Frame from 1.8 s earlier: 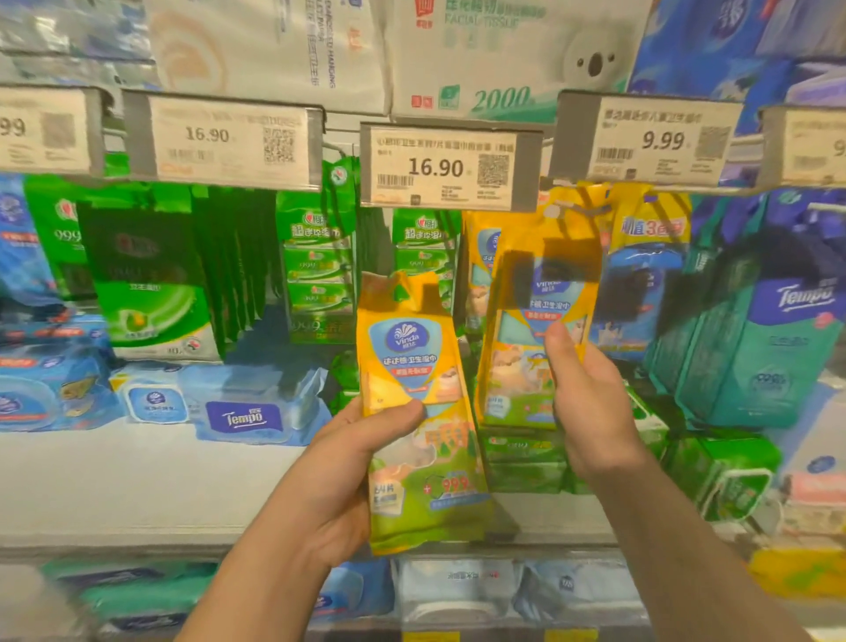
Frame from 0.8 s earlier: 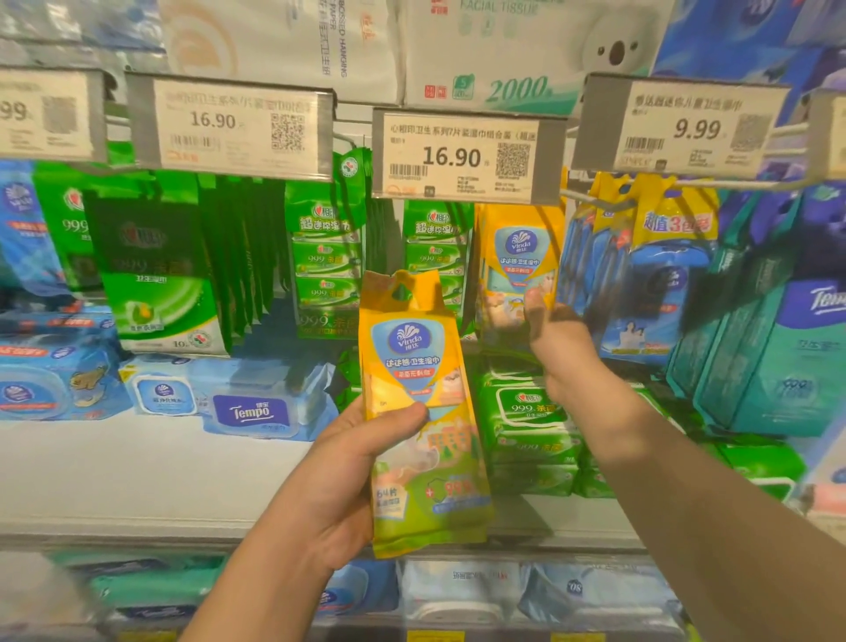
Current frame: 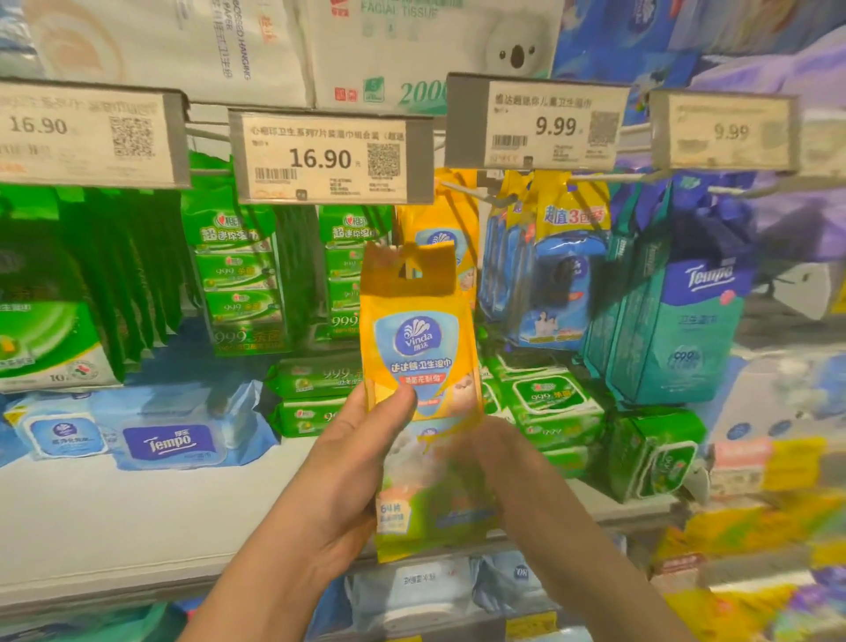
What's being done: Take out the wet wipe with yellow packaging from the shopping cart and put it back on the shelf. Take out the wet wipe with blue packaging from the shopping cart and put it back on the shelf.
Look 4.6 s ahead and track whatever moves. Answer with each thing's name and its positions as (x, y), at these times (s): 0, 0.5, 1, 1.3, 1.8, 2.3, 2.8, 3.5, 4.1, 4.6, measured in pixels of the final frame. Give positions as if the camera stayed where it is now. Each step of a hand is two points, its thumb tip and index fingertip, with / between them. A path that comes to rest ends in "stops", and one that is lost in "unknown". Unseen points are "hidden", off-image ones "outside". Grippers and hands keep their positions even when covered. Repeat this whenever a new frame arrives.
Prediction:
yellow Vinda wet wipe pack: (426, 401) (515, 385) (513, 349) (503, 336) (478, 301) (447, 279) (446, 275) (446, 275) hidden hidden
left hand: (432, 395)/(433, 369) (493, 452)/(502, 392) (501, 381)/(498, 339) (483, 416)/(469, 377) (451, 396)/(438, 374) (428, 342)/(425, 338) (417, 376)/(391, 357) (303, 568)/(226, 505) outside unknown
right hand: (463, 413)/(439, 442) (562, 474)/(517, 427) (535, 399)/(503, 404) (512, 422)/(496, 403) (490, 378)/(475, 375) (459, 333)/(450, 338) (463, 367)/(484, 347) (381, 529)/(419, 457) outside unknown

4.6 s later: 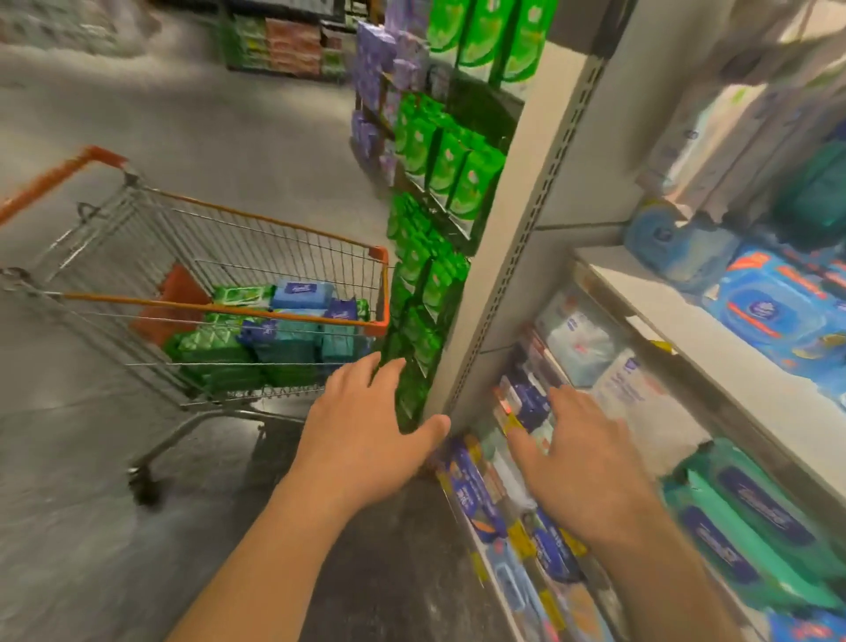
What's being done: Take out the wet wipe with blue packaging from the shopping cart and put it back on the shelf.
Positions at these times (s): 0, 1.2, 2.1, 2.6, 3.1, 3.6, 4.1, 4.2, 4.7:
blue and teal Tempo wet wipe pack: (280, 342) (280, 342) (280, 342) (280, 342) (282, 342) (282, 342) (280, 301) (279, 288) (274, 219)
left hand: (446, 406)/(397, 343) (272, 248)/(239, 237) (247, 245)/(240, 251) (267, 302)/(278, 294) (275, 332)/(287, 327) (278, 322)/(292, 328) (280, 269)/(282, 301) (279, 259)/(287, 284) (272, 196)/(285, 214)
right hand: (509, 422)/(539, 399) (331, 251)/(344, 247) (288, 249)/(300, 251) (281, 316)/(293, 320) (279, 327)/(293, 341) (278, 331)/(289, 334) (268, 283)/(282, 299) (268, 261)/(281, 291) (265, 202)/(267, 216)

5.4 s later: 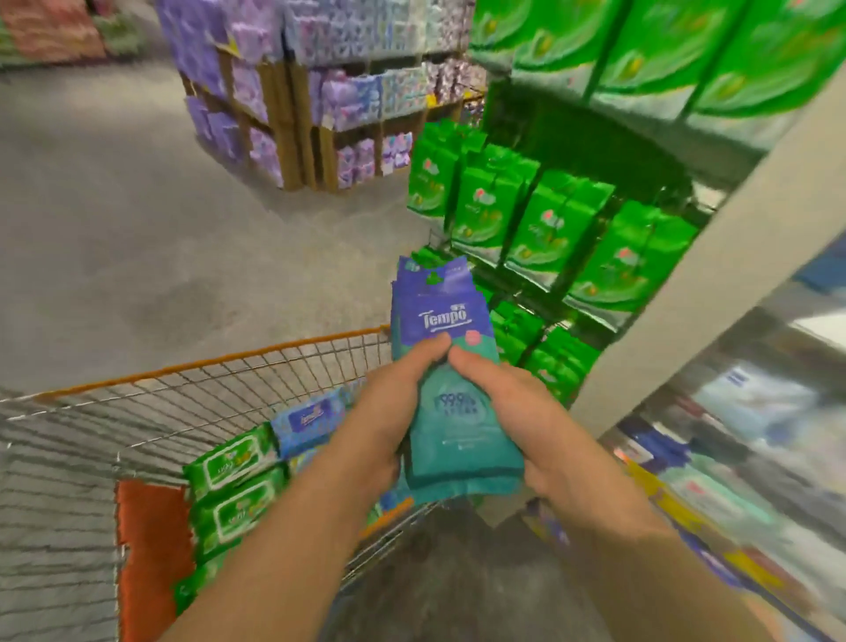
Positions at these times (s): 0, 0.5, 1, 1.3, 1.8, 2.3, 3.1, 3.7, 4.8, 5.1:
blue and teal Tempo wet wipe pack: (453, 379) outside outside outside outside outside outside outside outside outside
left hand: (455, 343)/(476, 357) outside outside outside outside outside outside outside outside outside
right hand: (441, 355)/(430, 366) outside outside outside outside outside outside outside outside outside

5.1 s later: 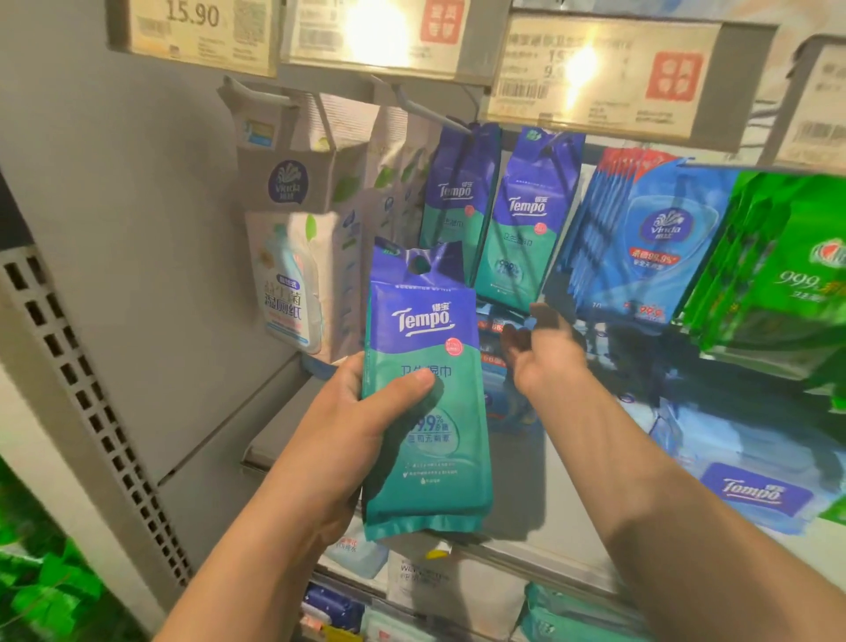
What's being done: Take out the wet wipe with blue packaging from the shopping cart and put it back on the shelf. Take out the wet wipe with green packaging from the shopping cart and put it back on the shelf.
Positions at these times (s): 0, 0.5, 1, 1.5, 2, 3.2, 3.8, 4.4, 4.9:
blue and teal Tempo wet wipe pack: (426, 389) (460, 392) (514, 394) (578, 337) (552, 316) (533, 240) (528, 232) stops
left hand: (451, 390)/(422, 364) (449, 365)/(458, 358) (489, 426)/(493, 370) (557, 412)/(564, 329) (528, 367)/(559, 336) (491, 308)/(494, 322) (496, 294)/(488, 309) (485, 414)/(454, 387) outside/(403, 570)
right hand: (523, 310)/(526, 310) (523, 373)/(492, 386) (550, 454)/(528, 426) (642, 422)/(594, 365) (579, 372)/(558, 359) (518, 300)/(511, 308) (524, 306)/(508, 327) (517, 417)/(523, 437) outside/(562, 631)

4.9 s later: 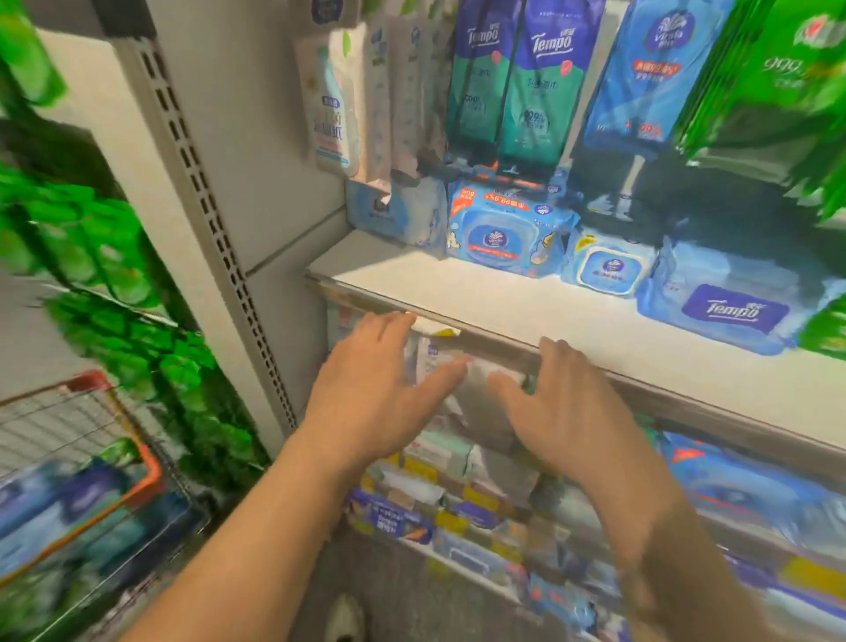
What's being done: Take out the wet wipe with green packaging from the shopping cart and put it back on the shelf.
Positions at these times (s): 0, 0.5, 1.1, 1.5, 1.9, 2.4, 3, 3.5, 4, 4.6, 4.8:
left hand: (463, 359)/(417, 312) (213, 440)/(164, 384) outside outside outside outside outside outside outside outside outside
right hand: (490, 368)/(533, 366) (280, 440)/(338, 404) outside outside outside outside outside outside outside outside outside

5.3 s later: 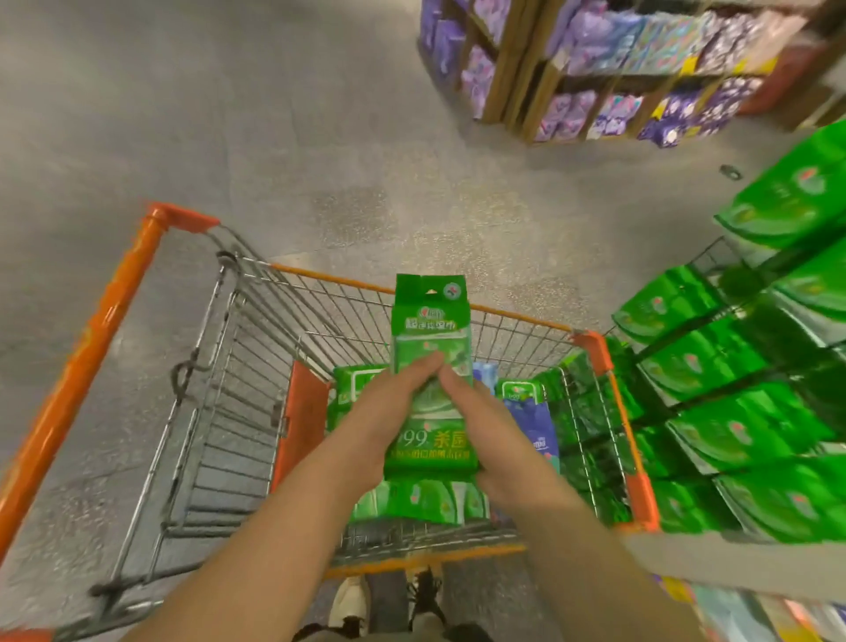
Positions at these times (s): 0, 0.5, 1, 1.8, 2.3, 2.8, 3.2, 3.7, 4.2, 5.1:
green mini wet wipe multipack: (431, 377) (658, 455) outside hidden hidden hidden hidden hidden hidden hidden
left hand: (452, 347)/(447, 364) (730, 466)/(701, 471) unknown
right hand: (439, 374)/(431, 369) (690, 461)/(652, 435) unknown

